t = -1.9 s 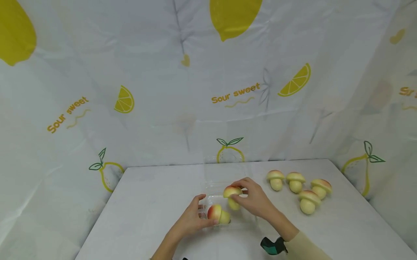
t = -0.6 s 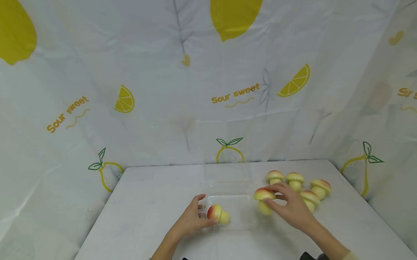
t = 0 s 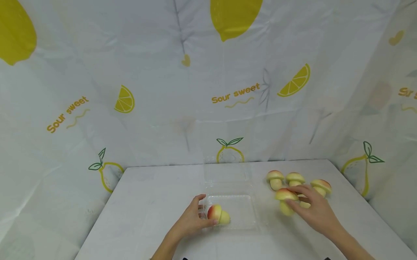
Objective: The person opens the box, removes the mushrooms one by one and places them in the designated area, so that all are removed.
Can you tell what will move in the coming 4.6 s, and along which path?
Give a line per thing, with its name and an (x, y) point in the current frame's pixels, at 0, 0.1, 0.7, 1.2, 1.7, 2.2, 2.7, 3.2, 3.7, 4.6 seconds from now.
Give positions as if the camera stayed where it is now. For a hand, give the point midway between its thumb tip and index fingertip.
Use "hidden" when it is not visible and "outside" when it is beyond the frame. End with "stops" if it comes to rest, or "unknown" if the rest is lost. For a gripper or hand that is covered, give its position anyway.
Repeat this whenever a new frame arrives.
yellow toy mushroom with red-tinged cap: (287, 200) (290, 201) (312, 199) (327, 198) (332, 203) (333, 208) (333, 208) (335, 209) stops
right hand: (291, 197) (295, 197) (322, 194) (336, 193) (341, 197) (340, 200) (342, 200) (345, 198) (336, 196) (296, 198)

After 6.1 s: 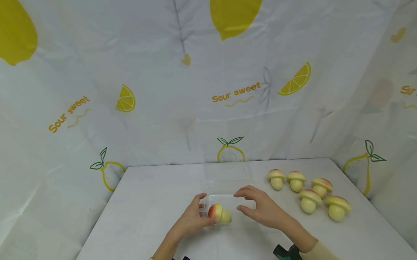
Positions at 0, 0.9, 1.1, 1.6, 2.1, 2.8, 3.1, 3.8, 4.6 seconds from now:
yellow toy mushroom with red-tinged cap: (219, 214) (219, 214) (219, 214) (218, 213) (217, 211) (219, 211) (224, 210) (240, 203) (259, 195)
right hand: (240, 204) (226, 209) (223, 211) (219, 214) (218, 212) (219, 210) (225, 207) (242, 200) (264, 192)

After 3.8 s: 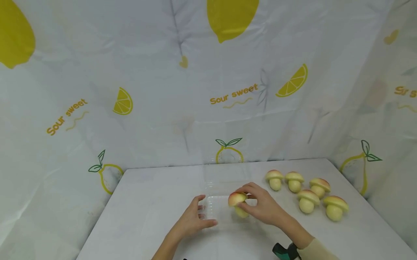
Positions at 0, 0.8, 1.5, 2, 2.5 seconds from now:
yellow toy mushroom with red-tinged cap: (239, 204) (257, 196) (273, 194) (278, 195) (280, 198)
right hand: (241, 201) (262, 193) (277, 189) (282, 189) (282, 193)

